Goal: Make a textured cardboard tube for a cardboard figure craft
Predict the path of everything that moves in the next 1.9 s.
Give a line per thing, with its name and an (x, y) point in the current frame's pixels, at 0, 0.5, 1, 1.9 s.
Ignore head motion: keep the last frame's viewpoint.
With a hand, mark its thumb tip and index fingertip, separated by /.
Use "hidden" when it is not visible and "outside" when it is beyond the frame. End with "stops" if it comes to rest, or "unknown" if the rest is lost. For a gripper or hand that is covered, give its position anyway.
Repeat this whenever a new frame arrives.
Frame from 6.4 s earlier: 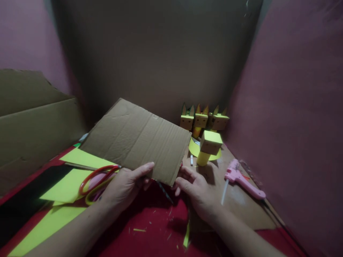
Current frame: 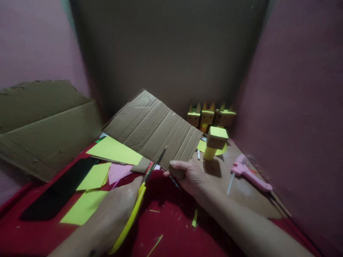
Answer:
right hand: (171, 165)/(174, 167) (175, 161)/(180, 161) (172, 166)/(174, 168) (172, 166)/(175, 166)

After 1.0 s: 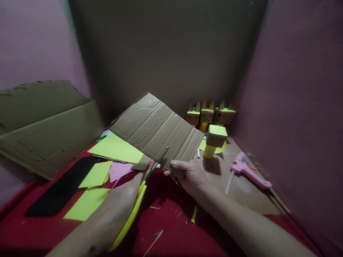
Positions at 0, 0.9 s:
left hand: (145, 184)/(146, 185) (150, 183)/(152, 189)

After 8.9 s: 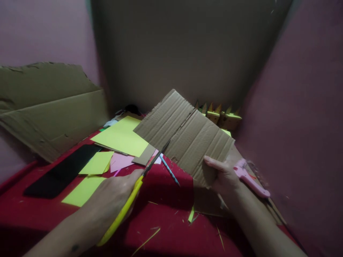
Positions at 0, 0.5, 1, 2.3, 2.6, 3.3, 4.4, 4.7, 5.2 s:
brown corrugated cardboard piece: (198, 146) (196, 149) (196, 152) (157, 160) (147, 164) (184, 171) (192, 160) (193, 158) (199, 151)
scissors with red and yellow handles: (140, 180) (142, 182) (144, 181) (116, 192) (106, 162) (114, 155) stops
flat rectangular cardboard offcut: (162, 120) (158, 125) (156, 133) (112, 143) stops
left hand: (140, 190)/(145, 185) (138, 194)/(141, 191) (144, 187)/(140, 194) (121, 200)/(130, 204) (111, 165)/(112, 165) (198, 175)/(191, 157) (191, 184)/(194, 161) (189, 183)/(197, 161) (178, 152)/(179, 152)
right hand: (204, 159)/(207, 155) (203, 164)/(203, 153) (200, 166)/(201, 150) (145, 146)/(146, 134) (153, 179)/(141, 156) (192, 145)/(183, 149) unknown

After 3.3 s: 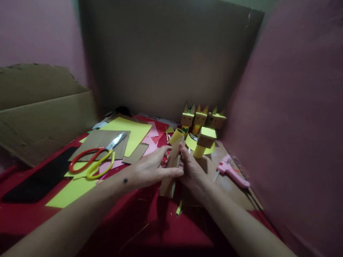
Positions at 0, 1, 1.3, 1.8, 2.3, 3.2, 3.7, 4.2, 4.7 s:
brown corrugated cardboard piece: (171, 168) (179, 157) (180, 155) (183, 147) (179, 152) (183, 151) (180, 154) (182, 153) (175, 159)
left hand: (183, 169)/(179, 154) (178, 178)/(181, 158) (176, 177)/(184, 158) (165, 150)/(167, 150) (166, 158)/(169, 158) (166, 157)/(170, 151) (169, 163)/(177, 154) (171, 166)/(178, 159) (172, 172)/(177, 172)

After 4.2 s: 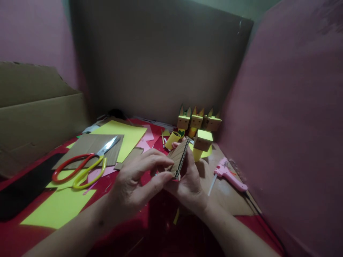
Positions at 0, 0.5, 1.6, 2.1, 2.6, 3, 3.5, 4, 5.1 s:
brown corrugated cardboard piece: (178, 158) (171, 165) (161, 176) (163, 173) (170, 160) (173, 168) stops
blue patterned pencil: (159, 180) (159, 180) (159, 180) (159, 180) (158, 171) (157, 167) (151, 156) (145, 162) (145, 162)
left hand: (166, 173)/(174, 166) (168, 179)/(173, 179) (159, 171)/(158, 182) (153, 182)/(153, 191) unknown

